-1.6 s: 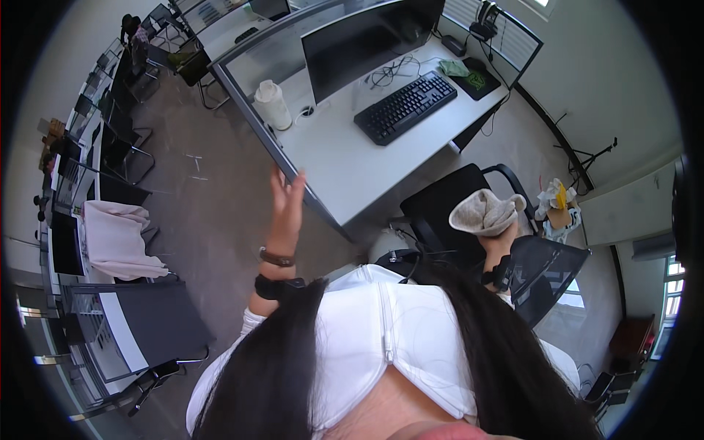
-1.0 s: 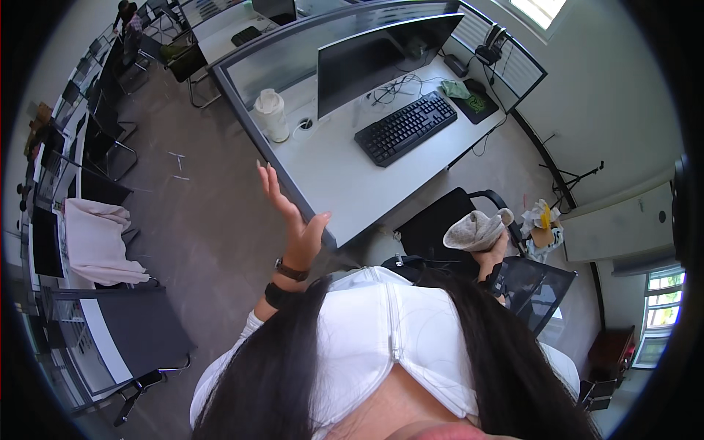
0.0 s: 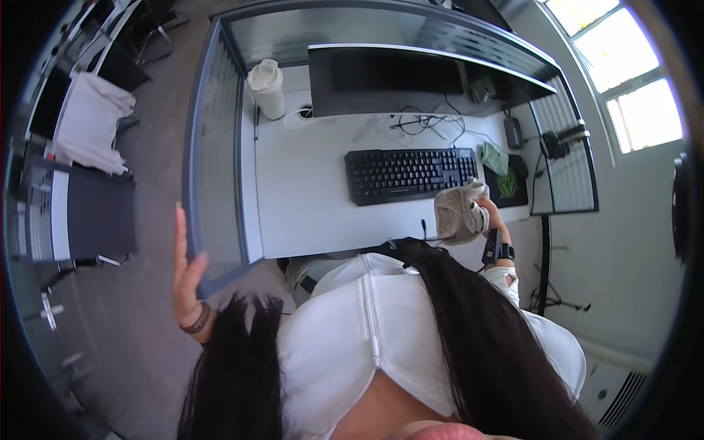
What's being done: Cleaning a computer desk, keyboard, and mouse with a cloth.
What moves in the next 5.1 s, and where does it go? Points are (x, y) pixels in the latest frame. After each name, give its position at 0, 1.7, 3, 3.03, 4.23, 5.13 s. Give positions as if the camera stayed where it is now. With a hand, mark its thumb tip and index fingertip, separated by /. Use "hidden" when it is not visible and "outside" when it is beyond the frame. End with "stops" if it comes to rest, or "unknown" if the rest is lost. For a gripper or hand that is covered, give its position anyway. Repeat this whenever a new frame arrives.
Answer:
beige cleaning cloth: (460, 213) (475, 193) (382, 220) (381, 221) (358, 214) (500, 176)
left hand: (203, 264)/(183, 213) (263, 279)/(245, 320) (342, 217)/(339, 197) (342, 216)/(340, 196) (337, 217)/(326, 197) (347, 198)/(321, 177)
right hand: (476, 199)/(467, 197) (498, 199)/(491, 192) (378, 233)/(385, 210) (374, 235)/(379, 212) (356, 225)/(358, 214) (497, 169)/(506, 164)

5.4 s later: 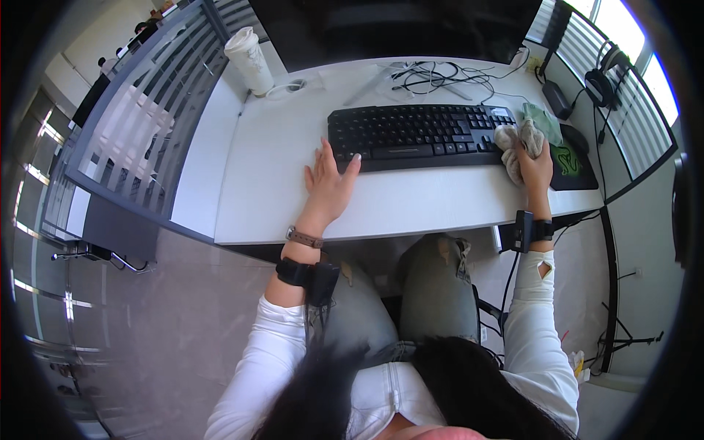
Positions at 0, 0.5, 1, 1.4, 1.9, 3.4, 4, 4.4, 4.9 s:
beige cleaning cloth: (519, 145) (505, 164) (511, 162) (479, 122) (501, 143) (496, 150) (516, 169) (520, 196) (439, 222)
black computer keyboard: (425, 135) (404, 153) (384, 168) stops
left hand: (360, 163)/(320, 141) (335, 177)/(291, 163) (277, 184)/(251, 161) (282, 185)/(258, 164) (295, 192)/(263, 163) (277, 184)/(259, 171) (288, 188)/(262, 167) (281, 186)/(261, 166) (274, 183)/(264, 165)
right hand: (515, 139)/(530, 138) (508, 159)/(522, 148) (512, 163)/(524, 148) (491, 130)/(484, 107) (500, 156)/(503, 130) (485, 157)/(495, 141) (512, 175)/(511, 157) (521, 205)/(515, 178) (451, 245)/(435, 209)

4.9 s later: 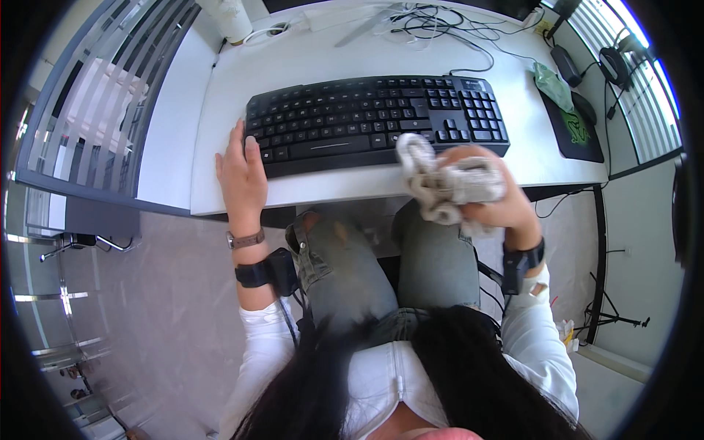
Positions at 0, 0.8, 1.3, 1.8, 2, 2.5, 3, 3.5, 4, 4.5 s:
beige cleaning cloth: (451, 185) (547, 159) (512, 109) (524, 159) (518, 172) (448, 178) (397, 182) (528, 162) (541, 153) (545, 157)
left hand: (252, 141)/(239, 121) (238, 142)/(237, 126) (258, 142)/(232, 125) (262, 142)/(232, 124) (261, 141)/(234, 124) (265, 141)/(242, 124) (261, 139)/(241, 124) (246, 142)/(232, 126) (245, 141)/(232, 127) (248, 140)/(223, 117)
right hand: (464, 212)/(446, 169) (544, 162)/(553, 143) (509, 120)/(518, 93) (517, 170)/(527, 148) (511, 185)/(520, 164) (440, 199)/(445, 170) (395, 213)/(389, 175) (518, 176)/(532, 149) (532, 154)/(553, 146) (535, 160)/(554, 157)

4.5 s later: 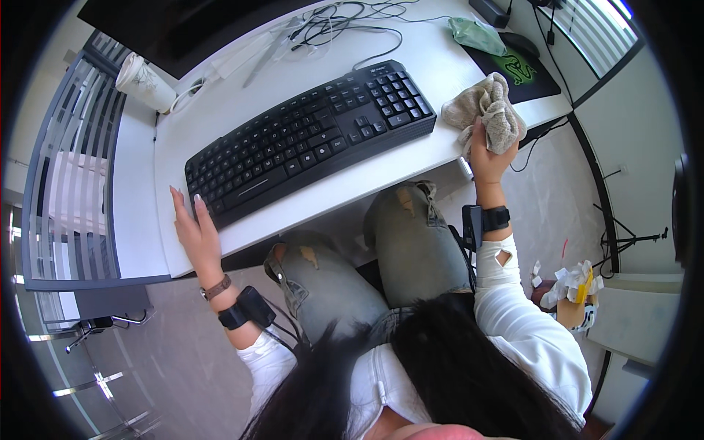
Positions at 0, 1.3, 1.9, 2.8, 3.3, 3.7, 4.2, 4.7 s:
beige cleaning cloth: (487, 112) (419, 61) (418, 73) (427, 67) (469, 91) (469, 96) (275, 148) (410, 120)
left hand: (196, 200)/(171, 187) (202, 198)/(175, 186) (195, 202)/(180, 191) (204, 196)/(190, 187) (209, 195)/(191, 185) (210, 193)/(192, 184) (197, 197)/(188, 187) (195, 202)/(186, 191)
right hand: (477, 119)/(497, 109) (400, 68)/(406, 51) (404, 71)/(405, 53) (414, 61)/(419, 55) (458, 85)/(470, 72) (464, 97)/(466, 77) (269, 185)/(251, 160) (420, 145)/(405, 113)

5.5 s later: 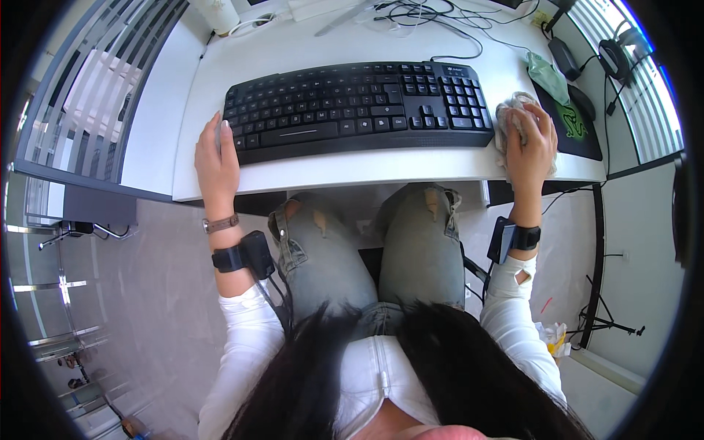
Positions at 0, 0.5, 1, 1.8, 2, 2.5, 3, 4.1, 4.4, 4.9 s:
beige cleaning cloth: (516, 125) (503, 108) (504, 108) (509, 106) (508, 112) (514, 130) (504, 117) (506, 114) stops
right hand: (512, 120)/(514, 111) (497, 123)/(495, 111) (496, 132)/(495, 119) (496, 125)/(499, 117) (498, 135)/(500, 123) (496, 153)/(500, 136) (490, 143)/(492, 134) (486, 118)/(484, 104) (481, 115)/(480, 105) (484, 132)/(484, 124)

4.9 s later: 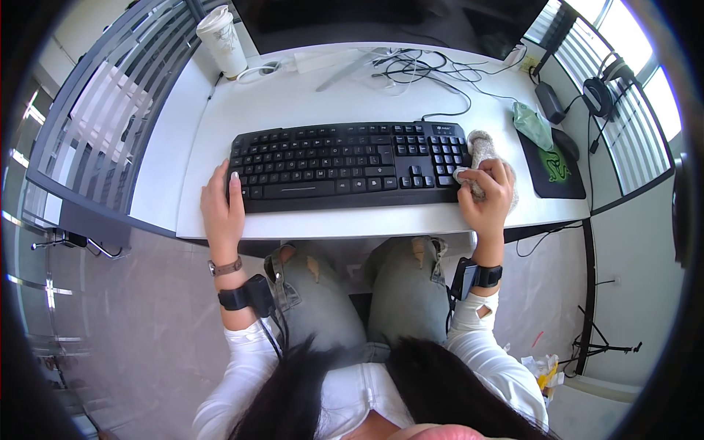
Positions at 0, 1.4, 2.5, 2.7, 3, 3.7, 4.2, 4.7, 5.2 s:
beige cleaning cloth: (484, 165) (480, 178) (471, 170) (465, 174) (468, 174) (495, 180) (509, 180) (532, 186) (359, 170)
black computer keyboard: (350, 165) (350, 165) (350, 165) (350, 165) (350, 165) (350, 165) (350, 165) (364, 169) (357, 171)
left hand: (234, 179)/(226, 162) (240, 177)/(228, 161) (243, 177)/(229, 159) (243, 176)/(229, 160) (243, 177)/(230, 161) (240, 176)/(224, 167) (250, 179)/(233, 167) (278, 207)/(250, 171) (290, 218)/(254, 158)
right hand: (468, 185)/(468, 178) (438, 189)/(437, 182) (436, 181)/(426, 172) (435, 189)/(426, 181) (427, 185)/(420, 179) (493, 191)/(493, 182) (504, 187)/(518, 175) (538, 201)/(549, 194) (336, 207)/(329, 191)

